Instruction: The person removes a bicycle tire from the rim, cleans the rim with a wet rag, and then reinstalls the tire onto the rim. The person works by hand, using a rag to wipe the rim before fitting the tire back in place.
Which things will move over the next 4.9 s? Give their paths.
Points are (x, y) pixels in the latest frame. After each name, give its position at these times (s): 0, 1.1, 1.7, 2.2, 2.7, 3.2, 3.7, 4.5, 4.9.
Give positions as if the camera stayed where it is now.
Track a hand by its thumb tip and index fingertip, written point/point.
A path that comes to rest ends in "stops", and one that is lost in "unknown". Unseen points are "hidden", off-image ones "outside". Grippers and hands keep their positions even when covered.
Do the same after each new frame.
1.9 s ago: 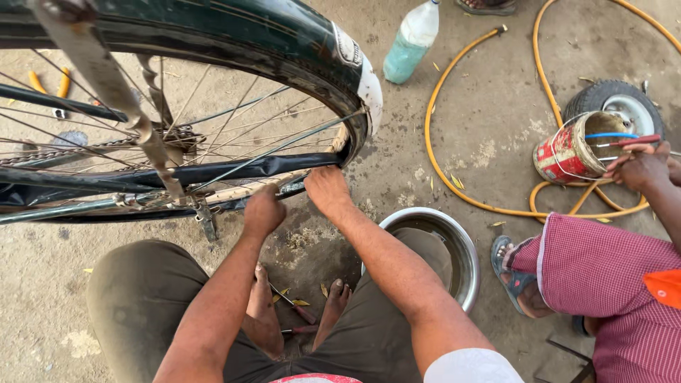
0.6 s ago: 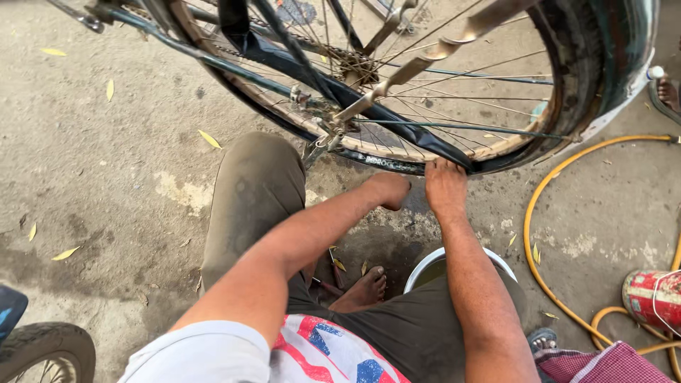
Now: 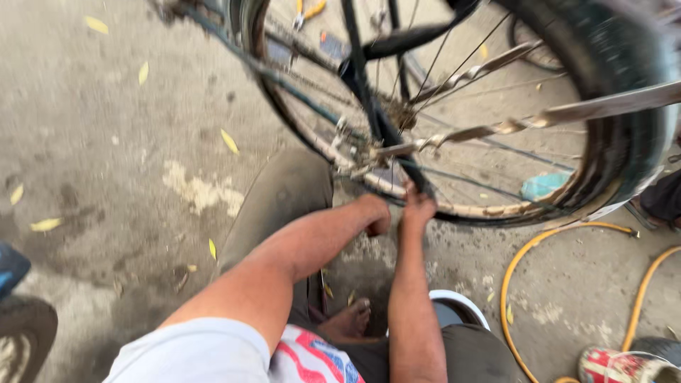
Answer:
bicycle rear wheel with black tire: (410, 106) (409, 112) (392, 144) (381, 147) (368, 149) (366, 147) (368, 138) (375, 143) (362, 136)
black rubber inner tube: (372, 101) (469, 130) (460, 166) (471, 182) (468, 193) (448, 187) (402, 170) (466, 185) (450, 181)
left hand: (377, 240)/(382, 222) (370, 232)/(374, 229) (399, 241)/(426, 221) (399, 251)/(420, 220) (385, 224)/(398, 213) (392, 236)/(412, 214) (378, 219)/(381, 202) (372, 229)/(390, 212) (373, 230)/(389, 211)
right hand: (421, 179)/(407, 176) (541, 231)/(519, 207) (450, 229)/(448, 220) (441, 224)/(445, 223) (438, 228)/(442, 220) (433, 229)/(443, 228) (391, 208)/(392, 205) (440, 224)/(440, 221) (434, 226)/(441, 224)

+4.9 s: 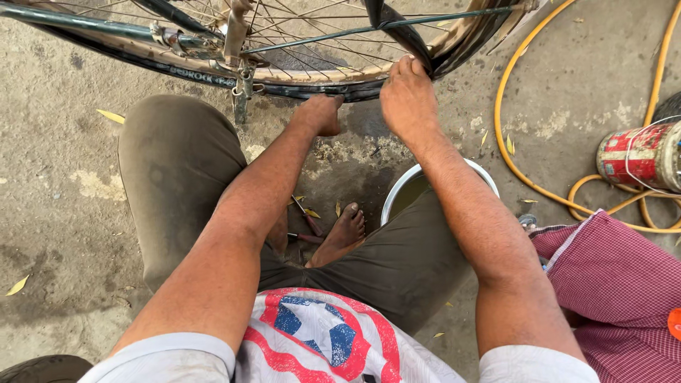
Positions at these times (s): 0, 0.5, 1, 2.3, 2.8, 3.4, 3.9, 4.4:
bicycle rear wheel with black tire: (261, 21) (262, 20) outside (280, 23) (273, 19) (261, 15) (253, 14) (265, 13)
black rubber inner tube: (392, 23) (391, 36) (455, 19) (449, 63) (455, 61) (449, 67) hidden hidden
left hand: (335, 126)/(344, 96) (354, 131)/(362, 88) (338, 122)/(335, 98) (352, 121)/(350, 110) (312, 122)/(311, 91) (314, 117)/(333, 95) (337, 120)/(342, 94) (329, 122)/(338, 95)
right hand: (392, 91)/(400, 84) (385, 89)/(390, 89) (343, 96)/(340, 87) (361, 95)/(355, 83) (399, 99)/(385, 82) (383, 91)/(386, 90) (358, 91)/(360, 86) (372, 96)/(370, 88)

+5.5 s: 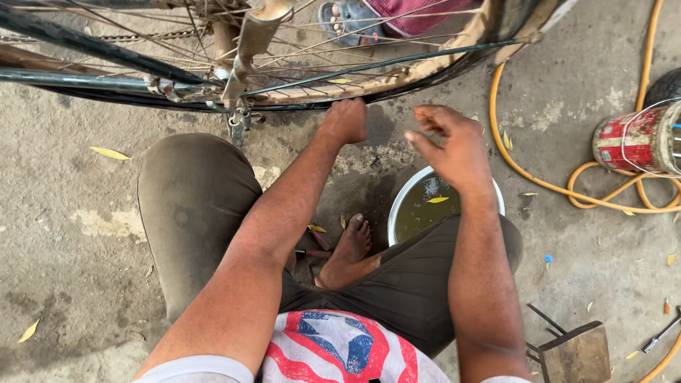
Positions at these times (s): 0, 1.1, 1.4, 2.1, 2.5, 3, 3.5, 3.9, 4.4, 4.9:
bicycle rear wheel with black tire: (245, 37) (250, 33) (246, 24) (255, 18) (267, 12) (267, 9) (274, 14) (269, 15) (278, 16) (259, 49)
left hand: (358, 124)/(359, 124) (435, 97)/(436, 62) (435, 83)/(442, 56) (463, 88)/(483, 31) (488, 69)/(491, 34) outside (524, 46)/outside (522, 51)/outside (544, 22)/outside (512, 23)/(492, 0)
right hand: (407, 136)/(415, 111) (467, 48)/(481, 14) (450, 38)/(459, 8) (487, 45)/(470, 19) (494, 33)/(484, 7) (473, 22)/outside (509, 30)/(489, 5) (486, 46)/(498, 10) (491, 32)/outside (478, 27)/outside

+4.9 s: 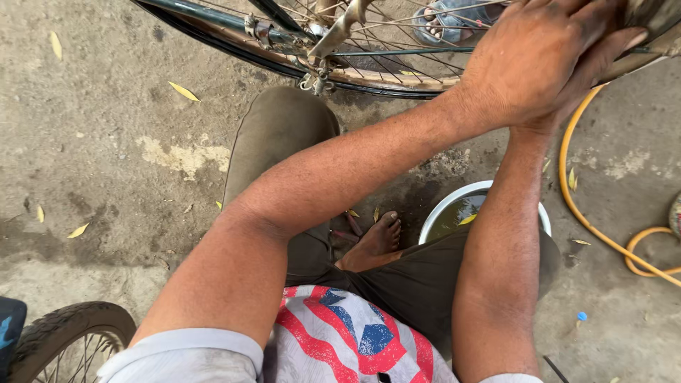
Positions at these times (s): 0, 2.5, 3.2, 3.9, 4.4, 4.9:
bicycle rear wheel with black tire: (346, 21) (349, 20) (345, 16) (339, 11) (334, 19) (326, 26)
right hand: (583, 46)/(583, 15) (614, 67)/(591, 34) (621, 52)/(611, 2) (634, 34)/(590, 19) (591, 63)/(559, 36) (590, 57)/(561, 39)

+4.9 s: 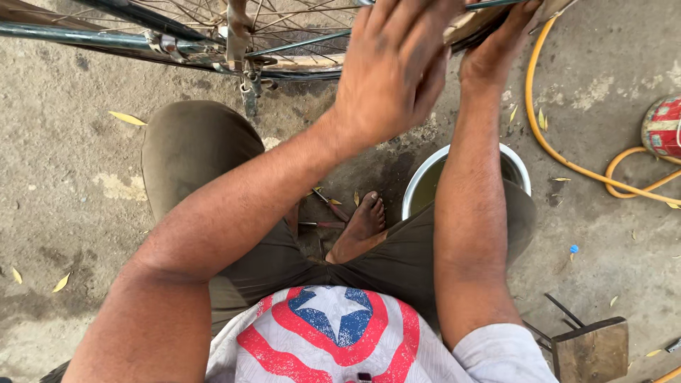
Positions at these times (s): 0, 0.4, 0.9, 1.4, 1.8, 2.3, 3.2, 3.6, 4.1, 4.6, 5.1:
bicycle rear wheel with black tire: (255, 16) (268, 27) (279, 26) (276, 23) (262, 6) outside outside outside outside outside outside
left hand: (438, 69)/(453, 28) (406, 88)/(422, 41) (433, 92)/(443, 49) (434, 64)/(434, 51) (382, 88)/(404, 49) (416, 87)/(430, 56) (374, 94)/(392, 56) (416, 93)/(421, 48) (420, 78)/(424, 58) (404, 76)/(405, 65) (399, 87)/(412, 49)
right hand: outside outside outside outside outside outside outside (531, 8)/outside (523, 9)/outside (529, 2)/outside outside

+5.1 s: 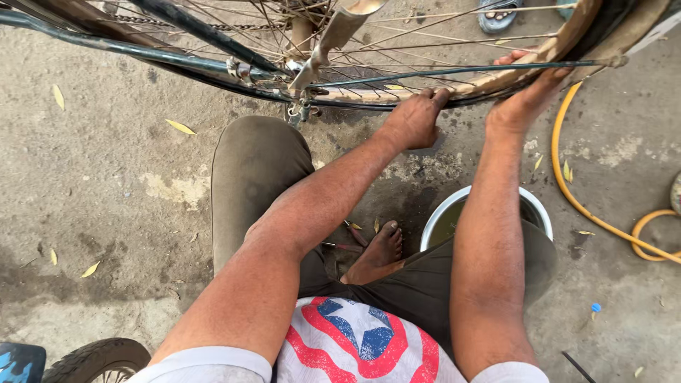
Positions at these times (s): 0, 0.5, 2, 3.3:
bicycle rear wheel with black tire: (314, 32) (315, 35) (298, 16) (286, 26)
left hand: (430, 127)/(445, 93) (469, 122)/(486, 90) (422, 131)/(436, 98) (450, 104)/(441, 92)
right hand: (573, 61)/(543, 41) (574, 66)/(554, 36) (525, 61)/(523, 36) (513, 78)/(485, 60)

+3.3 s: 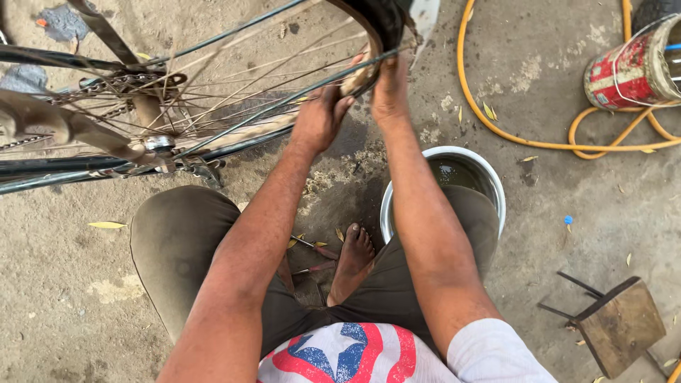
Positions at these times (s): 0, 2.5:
right hand: (387, 57)/(363, 45) (407, 171)/(418, 174)

